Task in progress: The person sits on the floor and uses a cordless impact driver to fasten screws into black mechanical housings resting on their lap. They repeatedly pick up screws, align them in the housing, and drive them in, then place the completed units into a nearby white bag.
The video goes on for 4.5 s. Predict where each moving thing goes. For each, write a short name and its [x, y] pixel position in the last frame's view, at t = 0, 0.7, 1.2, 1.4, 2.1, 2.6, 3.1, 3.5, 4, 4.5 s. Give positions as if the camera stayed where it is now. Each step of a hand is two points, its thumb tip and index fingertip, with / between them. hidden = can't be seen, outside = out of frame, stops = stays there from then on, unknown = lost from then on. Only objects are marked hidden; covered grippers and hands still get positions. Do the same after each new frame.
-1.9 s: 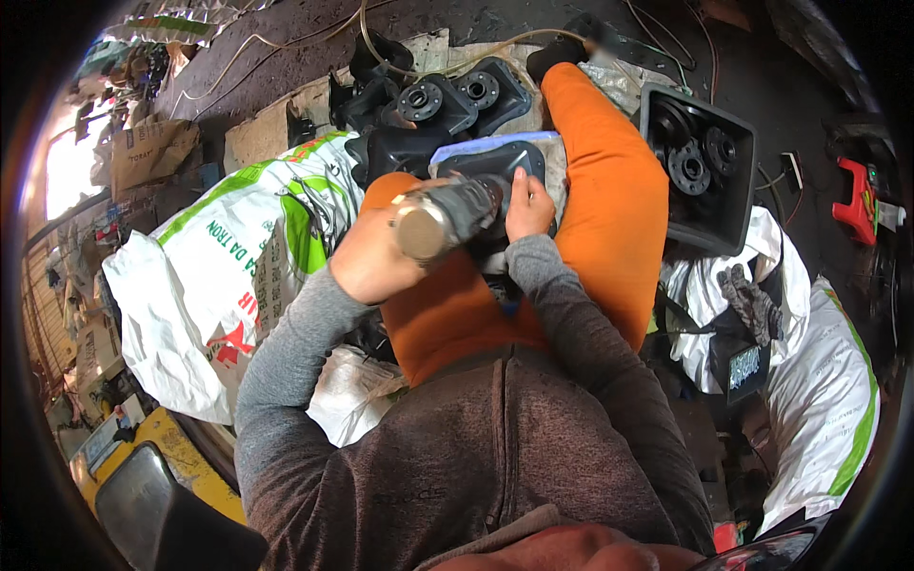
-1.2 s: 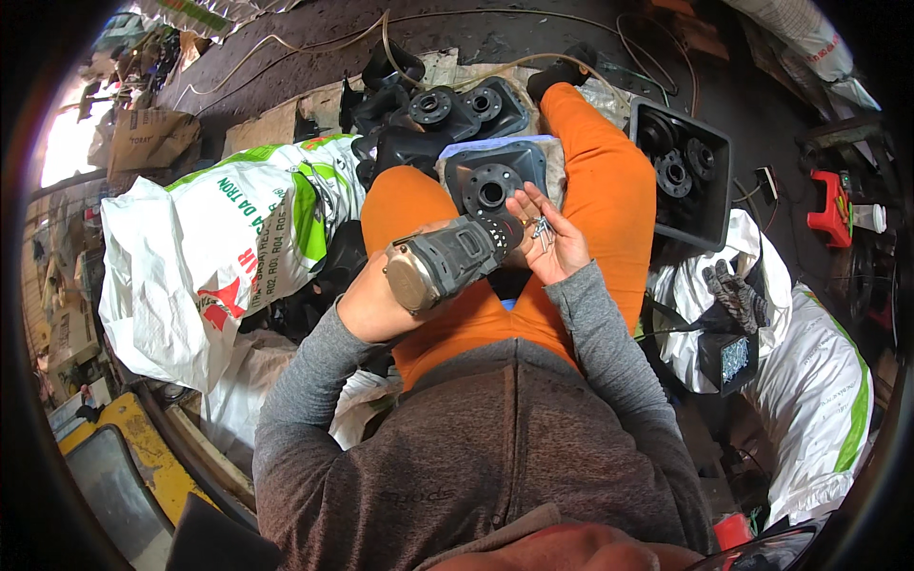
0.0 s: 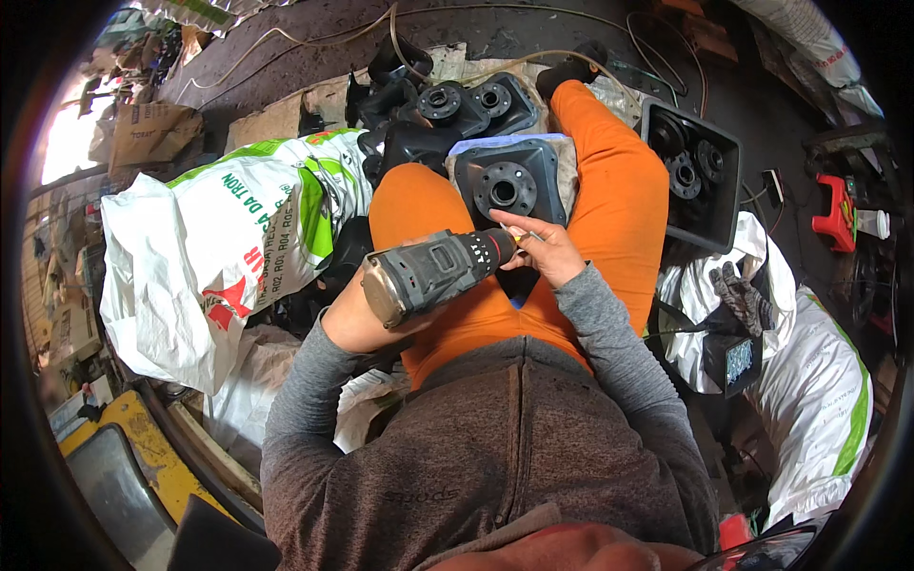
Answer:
grey cordless drill: [433, 271] [407, 276] [416, 270] [403, 228] [423, 233] [427, 219] [446, 257] [458, 292] [445, 244] [457, 251]
handful of silver screws: [530, 240] [529, 250] [528, 241] [546, 237] [540, 222] [538, 213] [542, 238] [535, 255] hidden hidden
left hand: [442, 308]/[451, 268] [414, 314]/[421, 271] [412, 283]/[426, 237] [412, 243]/[419, 207] [424, 229]/[434, 197] [431, 235]/[433, 205] [465, 302]/[472, 256] [451, 324]/[465, 264] [452, 273]/[460, 231] [467, 261]/[484, 204]
right hand: [507, 234]/[492, 217] [522, 222]/[509, 228] [522, 213]/[504, 217] [547, 210]/[531, 203] [539, 193]/[529, 194] [536, 185]/[528, 186] [541, 208]/[534, 211] [530, 218]/[517, 219] [517, 225]/[512, 231] [502, 226]/[496, 230]

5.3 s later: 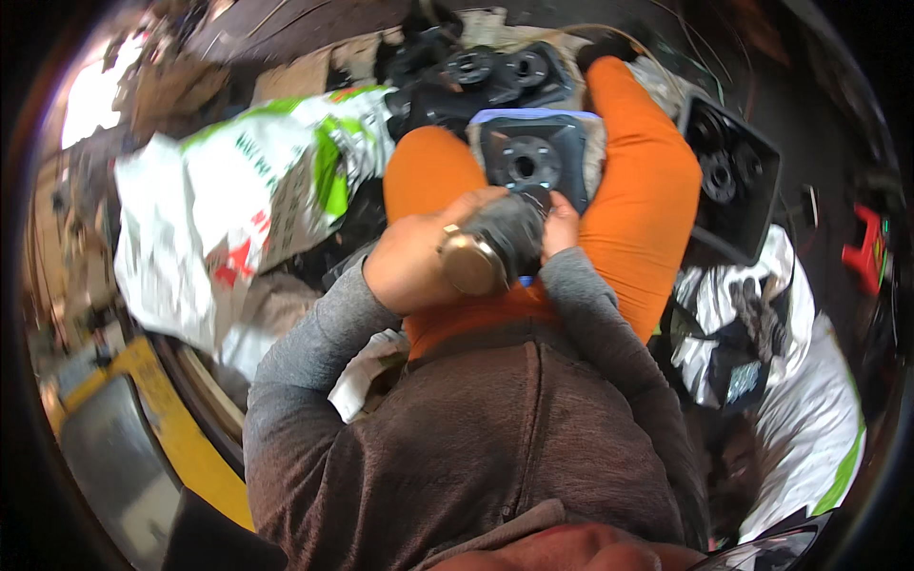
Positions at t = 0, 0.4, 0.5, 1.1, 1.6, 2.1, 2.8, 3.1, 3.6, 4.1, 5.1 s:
grey cordless drill: [493, 240] [475, 299] [455, 292] [455, 292] [455, 292] [455, 292] [455, 292] [455, 292] [477, 291] [433, 268] [459, 289]
black housing with flange: [531, 161] [436, 144] [392, 227] [277, 152] hidden hidden hidden hidden hidden hidden hidden
black plastic housing: hidden hidden hidden hidden hidden [430, 92] [551, 176] [541, 179] stops
black round flange: hidden hidden hidden hidden hidden hidden hidden [674, 129] [537, 175] [525, 181] [525, 181]
handful of silver screws: hidden hidden hidden hidden hidden hidden hidden hidden hidden [590, 194] [554, 232]
left hand: [487, 272]/[501, 198] [404, 348]/[397, 307] [235, 377]/[217, 360] [323, 189]/[312, 185] [267, 198]/[261, 197] [352, 104]/[363, 100] [527, 187]/[537, 142] [520, 204]/[525, 147] [452, 317]/[467, 270] [439, 316]/[432, 250] [455, 327]/[459, 259]
right hand: [534, 192]/[531, 192] [481, 205]/[470, 193] [457, 230]/[430, 224] [468, 191]/[461, 179] [747, 268]/[743, 257] [737, 220]/[742, 214] [718, 143]/[729, 146] [701, 133]/[701, 134] [566, 163]/[574, 169] [585, 171]/[572, 152] [559, 210]/[547, 198]

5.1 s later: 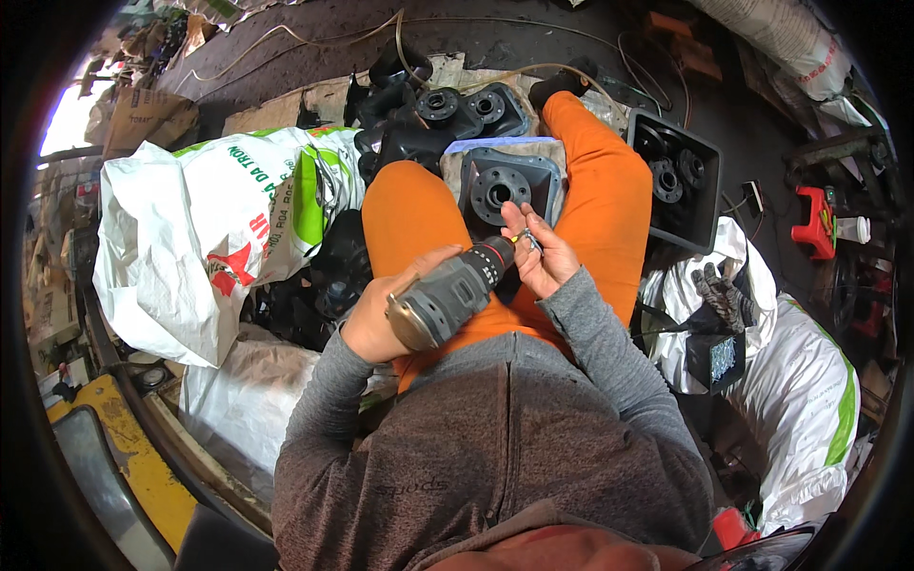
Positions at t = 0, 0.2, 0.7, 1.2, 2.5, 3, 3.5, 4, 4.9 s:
grey cordless drill: [450, 293] [453, 302] [409, 249] [420, 222] [446, 233] [453, 230] [430, 270] [447, 279] [426, 285]
handful of silver screws: [530, 238] [529, 245] hidden hidden hidden hidden [556, 234] [543, 249] [527, 276]
left hand: [454, 324]/[454, 255] [447, 325]/[452, 258] [420, 280]/[417, 231] [420, 253]/[424, 209] [445, 254]/[452, 205] [443, 256]/[454, 211] [439, 293]/[449, 249] [457, 303]/[464, 255] [426, 314]/[440, 265]
right hand: [533, 218]/[521, 208] [530, 220]/[511, 209] [548, 202]/[542, 195] [512, 207]/[515, 215] [514, 203]/[525, 212] [515, 206]/[528, 215] [557, 217]/[542, 200] [545, 229]/[537, 219] [522, 242]/[512, 248]

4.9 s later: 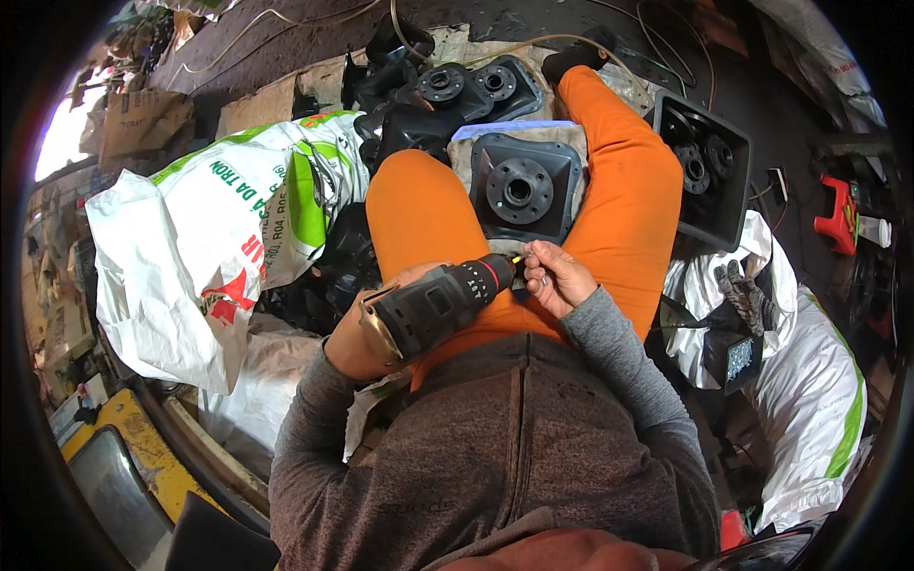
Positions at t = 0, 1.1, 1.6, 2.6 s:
grey cordless drill: [436, 303] [446, 320] [420, 230] [460, 191]
left hand: [436, 336]/[449, 286] [445, 352]/[446, 276] [423, 258]/[427, 211] [441, 224]/[460, 170]
right hand: [539, 243]/[529, 250] [525, 230]/[518, 244] [530, 154]/[534, 167] [519, 157]/[531, 177]

